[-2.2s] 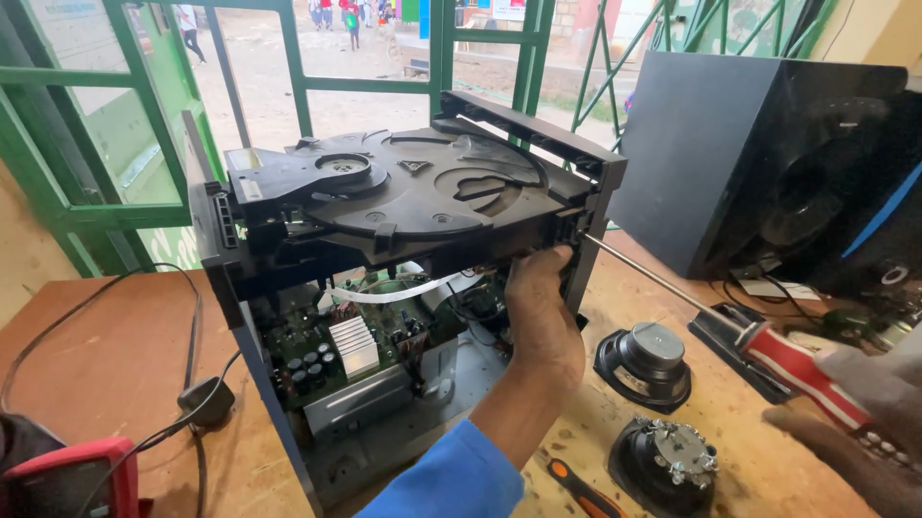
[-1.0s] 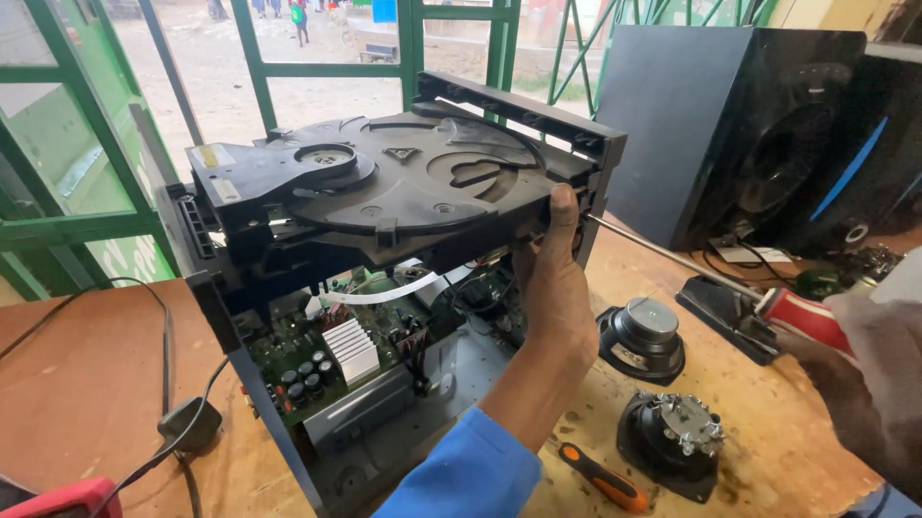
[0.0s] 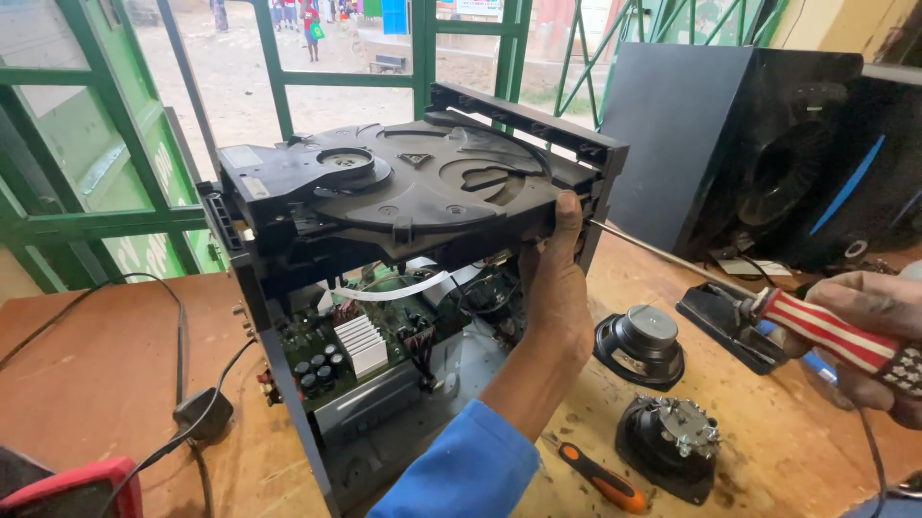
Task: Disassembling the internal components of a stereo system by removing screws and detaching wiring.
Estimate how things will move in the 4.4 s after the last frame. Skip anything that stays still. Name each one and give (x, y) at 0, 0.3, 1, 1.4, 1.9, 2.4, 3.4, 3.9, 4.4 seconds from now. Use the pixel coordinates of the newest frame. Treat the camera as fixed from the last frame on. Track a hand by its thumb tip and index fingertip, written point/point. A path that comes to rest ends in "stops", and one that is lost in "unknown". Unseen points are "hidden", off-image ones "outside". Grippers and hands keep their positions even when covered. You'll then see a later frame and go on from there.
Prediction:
open stereo system unit: (411, 276) (411, 277) (418, 278) (423, 277) (429, 275) (433, 274) (492, 268) (471, 262) (468, 258)
red and white long screwdriver: (764, 302) (758, 302) (772, 298) (757, 314) (781, 336) (719, 339) (647, 242) (610, 249) (569, 295)
left hand: (572, 199)/(558, 196) (568, 201)/(555, 196) (577, 203)/(556, 198) (579, 202)/(556, 207) (578, 206)/(572, 212) (591, 215)/(556, 219) (482, 308)/(457, 242) (462, 313)/(420, 235) (461, 317)/(412, 241)
right hand: (814, 292)/(804, 337) (764, 334)/(796, 336) (780, 327)/(798, 307) (777, 312)/(787, 338) (805, 330)/(786, 374) (750, 330)/(725, 360) (627, 264)/(621, 245) (584, 269)/(588, 256) (539, 299)/(552, 284)

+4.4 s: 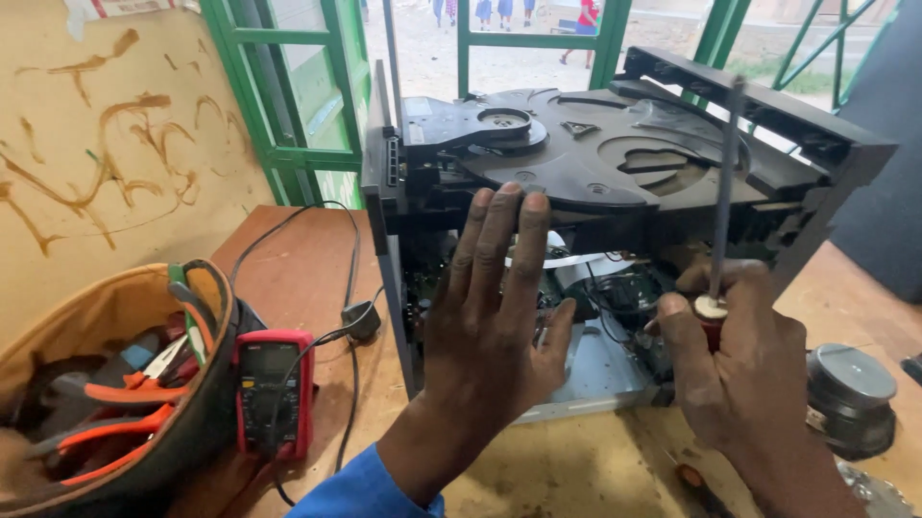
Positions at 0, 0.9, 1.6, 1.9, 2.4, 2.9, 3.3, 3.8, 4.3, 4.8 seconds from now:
open stereo system unit: (598, 237) (609, 243) (589, 242) (572, 245) (571, 243) (548, 250) stops
red and white long screwdriver: (712, 305) (761, 328) (879, 314) (862, 313) (824, 306) (868, 315) (914, 314) outside outside (874, 299)
thin ground wire with ring terminal: hidden hidden hidden hidden hidden hidden hidden (671, 330) (649, 336) (651, 329)
left hand: (574, 295)/(538, 207) (555, 289)/(467, 191) (434, 254)/(398, 203) (423, 249)/(419, 239) (447, 252)/(417, 207) (587, 348)/(588, 298) (596, 338)/(583, 301) (669, 369)/(654, 357) (637, 373)/(649, 378) (626, 368)/(648, 356)
right hand: (671, 299)/(694, 288) (745, 329)/(714, 309) (850, 322)/(809, 295) (843, 304)/(846, 253) (804, 299)/(785, 288) (838, 315)/(822, 292) (897, 302)/(861, 295) outside/(881, 298) (906, 300)/(869, 296) (855, 297)/(820, 293)

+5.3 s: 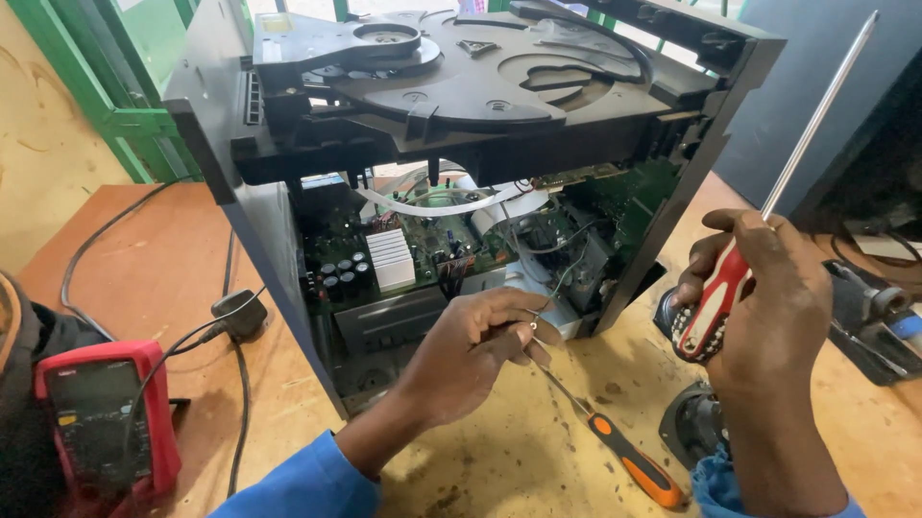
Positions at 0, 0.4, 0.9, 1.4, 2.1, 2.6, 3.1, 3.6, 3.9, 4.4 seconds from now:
red and white long screwdriver: (761, 220) (775, 220) (894, 388) (888, 415) (902, 423) (917, 425) (862, 413) (873, 411) (871, 415) (849, 437)
thin ground wire with ring terminal: (562, 283) (557, 292) (551, 301) stops
small silver screw: hidden hidden hidden hidden hidden hidden (757, 366) (768, 389) (786, 406) (729, 374)
left hand: (529, 325)/(554, 307) (514, 318)/(529, 319) (536, 346)/(538, 337) (697, 431)/(701, 408) (734, 398)/(760, 417) (893, 387)/(840, 394) (753, 336)/(749, 343) (767, 386)/(761, 384) (779, 407)/(775, 393) (731, 382)/(737, 363)
right hand: (742, 220)/(713, 221) (784, 220)/(729, 225) (844, 403)/(836, 383) (835, 436)/(830, 403) (867, 436)/(843, 409) outside/(864, 410) (878, 437)/(829, 404) (885, 439)/(843, 400) (885, 443)/(842, 404) (868, 467)/(854, 421)

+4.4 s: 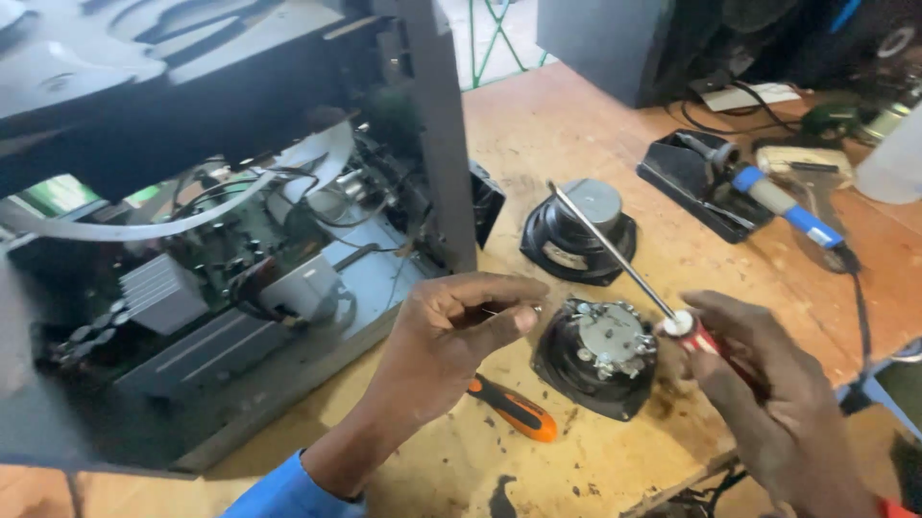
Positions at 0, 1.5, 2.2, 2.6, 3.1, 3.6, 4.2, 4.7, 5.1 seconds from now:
red and white long screwdriver: (678, 322) (566, 442) (571, 450) (560, 454) (569, 448) (554, 446) (505, 444) (487, 455) (481, 464)
thin ground wire with ring terminal: (396, 273) (402, 263) (385, 253) (390, 260) (392, 255) (391, 257) (393, 271) stops
small silver screw: (536, 307) (419, 306) (419, 321) (412, 336) (418, 333) (408, 331) (366, 332) (353, 340) (351, 342)
left hand: (534, 317)/(546, 291) (333, 315)/(357, 287) (319, 311)/(349, 320) (325, 319)/(349, 331) (313, 336)/(349, 332) (326, 314)/(343, 329) (332, 319)/(348, 328) (335, 320)/(348, 334) (337, 320)/(347, 337)
right hand: (693, 349)/(684, 302) (611, 492)/(591, 448) (619, 503)/(604, 455) (603, 507)/(595, 466) (614, 499)/(601, 455) (595, 490)/(588, 455) (542, 489)/(540, 444) (508, 499)/(507, 446) (494, 515)/(497, 478)

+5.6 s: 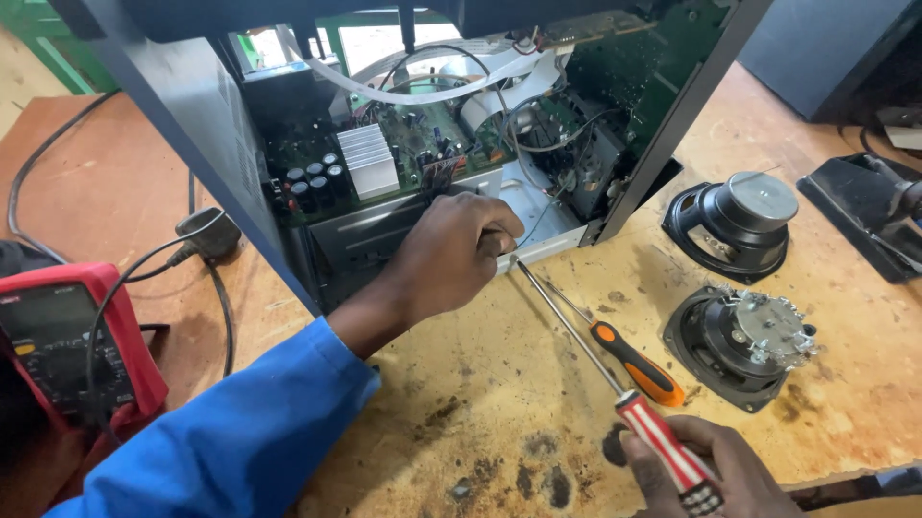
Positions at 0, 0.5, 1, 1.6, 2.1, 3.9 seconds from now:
red and white long screwdriver: (628, 399) (619, 402) (614, 406) (638, 399) (648, 402) hidden
left hand: (495, 233)/(515, 246) (496, 248)/(517, 237) (496, 251)/(516, 229) stops
right hand: (643, 418)/(639, 411) (610, 435)/(603, 445) (619, 427)/(609, 456) (667, 398)/(626, 426) (685, 412)/(645, 421) unknown

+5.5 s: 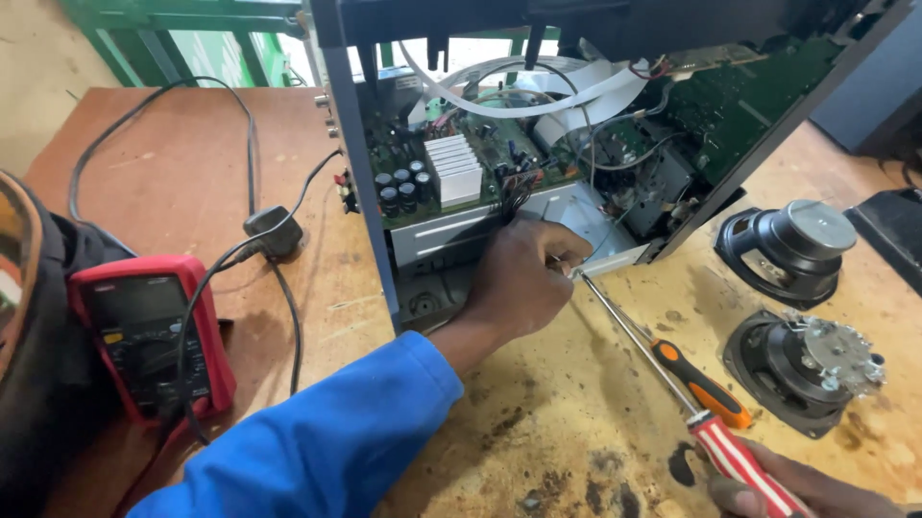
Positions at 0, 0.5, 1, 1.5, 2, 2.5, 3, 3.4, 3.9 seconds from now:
red and white long screwdriver: (700, 419) (691, 422) (687, 425) (684, 423) (682, 421) (691, 421) (691, 422) (674, 426) (696, 420)
right hand: (744, 445)/(717, 469) (720, 453)/(688, 461) (703, 434)/(707, 460) unknown

